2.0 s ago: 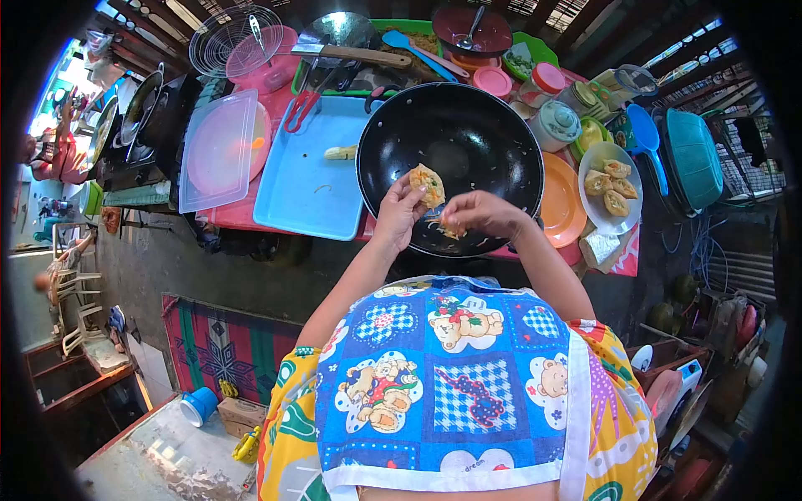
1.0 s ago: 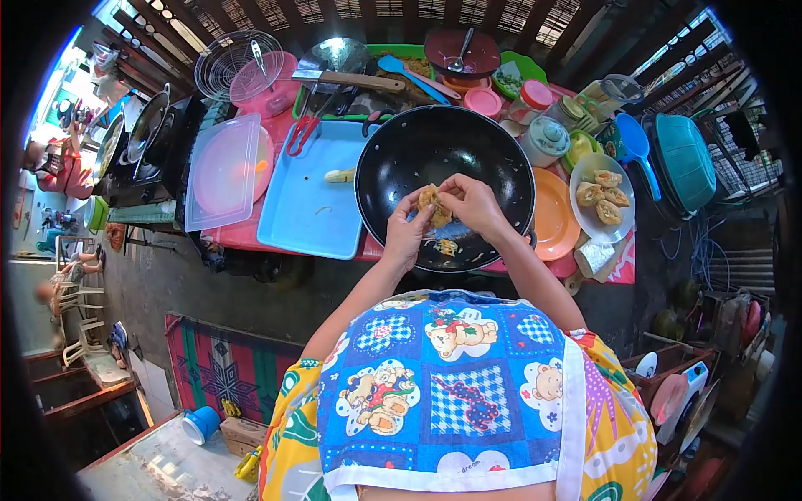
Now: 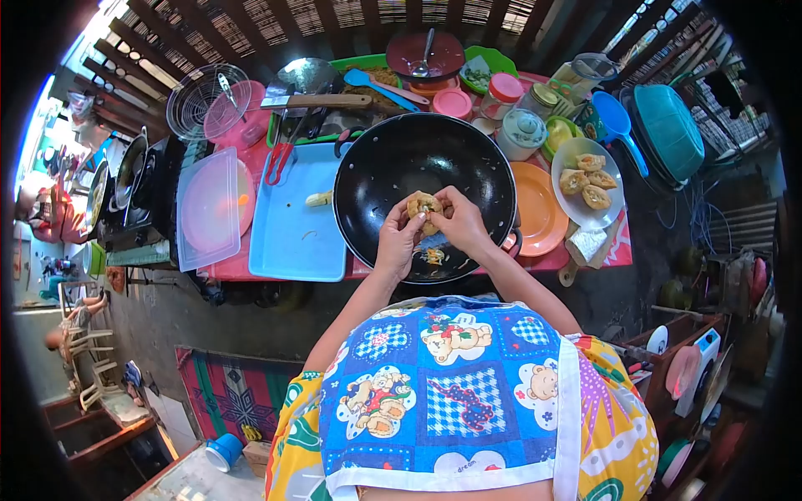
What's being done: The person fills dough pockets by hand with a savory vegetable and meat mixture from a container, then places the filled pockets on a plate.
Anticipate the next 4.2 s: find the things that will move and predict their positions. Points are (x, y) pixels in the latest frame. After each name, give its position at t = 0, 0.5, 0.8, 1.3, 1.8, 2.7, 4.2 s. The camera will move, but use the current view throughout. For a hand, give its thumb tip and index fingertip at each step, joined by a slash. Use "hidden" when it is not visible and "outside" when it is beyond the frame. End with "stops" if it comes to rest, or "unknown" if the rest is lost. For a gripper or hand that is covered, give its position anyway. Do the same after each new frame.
stuffed golden fried pocket: (425, 212) (446, 211) (505, 203) (573, 200) (582, 211) hidden (574, 209)
stuffed golden fried pocket: (601, 179) (601, 179) (601, 179) (601, 179) (601, 181) (586, 185) (386, 225)
left hand: (422, 214)/(417, 196) (447, 214)/(442, 196) (503, 205)/(495, 188) (573, 203)/(563, 187) (582, 216)/(576, 194) (595, 189)/(584, 178) (381, 227)/(375, 218)
right hand: (431, 217)/(436, 201) (452, 209)/(454, 198) (509, 209)/(512, 192) (573, 214)/(579, 191) (614, 192)/(614, 172) (597, 194)/(605, 173) (440, 265)/(428, 261)

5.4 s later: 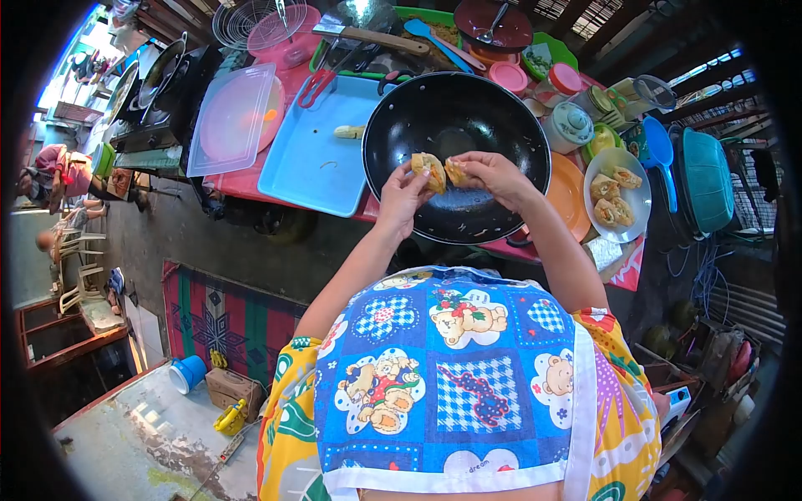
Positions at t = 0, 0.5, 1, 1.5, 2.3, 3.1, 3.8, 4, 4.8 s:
stuffed golden fried pocket: (429, 172) (438, 168) (435, 161) (442, 154) (445, 154) (454, 150) (445, 150) stops
left hand: (427, 172)/(423, 162) (441, 173)/(436, 160) (437, 169)/(434, 154) (436, 161)/(433, 149) (439, 158)/(439, 142) (448, 150)/(448, 138) (443, 152)/(440, 139) (441, 147)/(437, 135) (436, 148)/(434, 137)
right hand: (460, 170)/(448, 168) (456, 170)/(448, 159) (445, 168)/(446, 160) (458, 158)/(458, 152) (450, 151)/(449, 143) (465, 148)/(462, 137) (448, 145)/(446, 130) (452, 155)/(452, 136) (466, 156)/(469, 152)

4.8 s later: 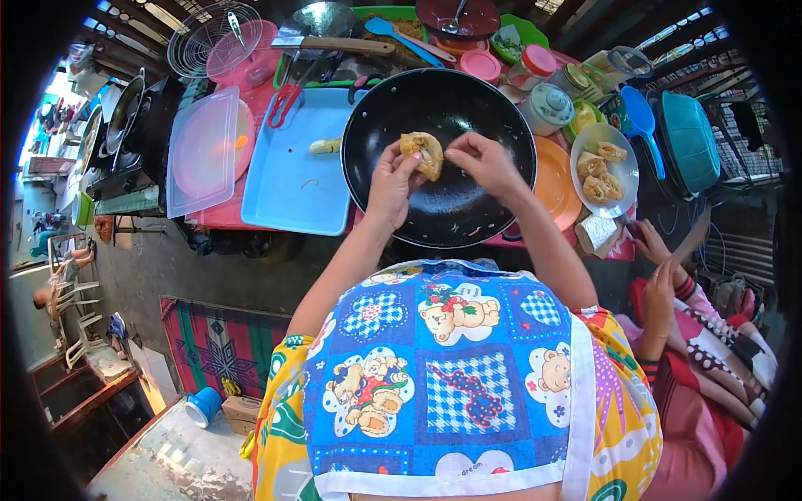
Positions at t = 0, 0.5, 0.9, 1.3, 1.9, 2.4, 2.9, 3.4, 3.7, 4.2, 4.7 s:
stuffed golden fried pocket: (422, 154) (414, 164) (403, 165) (400, 168) (415, 167) (424, 165) (419, 154) (433, 157) (433, 164) (553, 140) (637, 172)
left hand: (416, 154)/(412, 142) (406, 163)/(402, 151) (405, 169)/(393, 154) (403, 171)/(392, 157) (418, 172)/(405, 157) (430, 171)/(418, 152) (418, 163)/(410, 148) (426, 161)/(421, 145) (426, 166)/(417, 151) (501, 159)/(486, 133) (436, 172)/(423, 152)
right hand: (448, 159)/(451, 153) (476, 186)/(476, 180) (457, 195)/(452, 194) (477, 228)/(469, 227) (440, 187)/(435, 186) (434, 160)/(428, 154) (434, 172)/(433, 166) (441, 147)/(446, 142) (437, 159)/(443, 148) (537, 159)/(549, 132) (622, 179)/(636, 171)

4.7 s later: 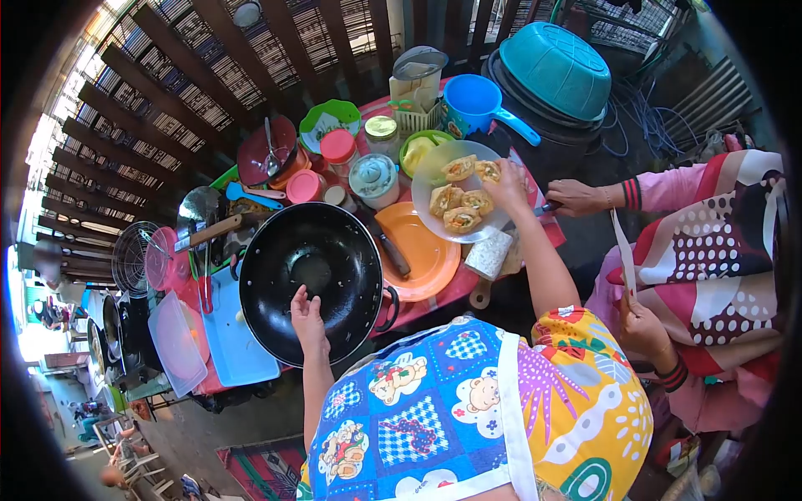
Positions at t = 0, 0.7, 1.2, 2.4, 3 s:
stuffed golden fried pocket: (487, 172) (458, 213) stops
blue plastic water dipper: (475, 104) (475, 104) (465, 116) (573, 185) (569, 239)
left hand: (317, 297)/(303, 286) (289, 301)/(290, 299) (276, 305)/(276, 302) (271, 290)/(272, 284) (156, 359)/(141, 404)
right hand: (486, 183)/(497, 162) (486, 180)/(491, 178) (499, 155)/(508, 147) (569, 247)/(560, 242) (548, 300)/(541, 295)

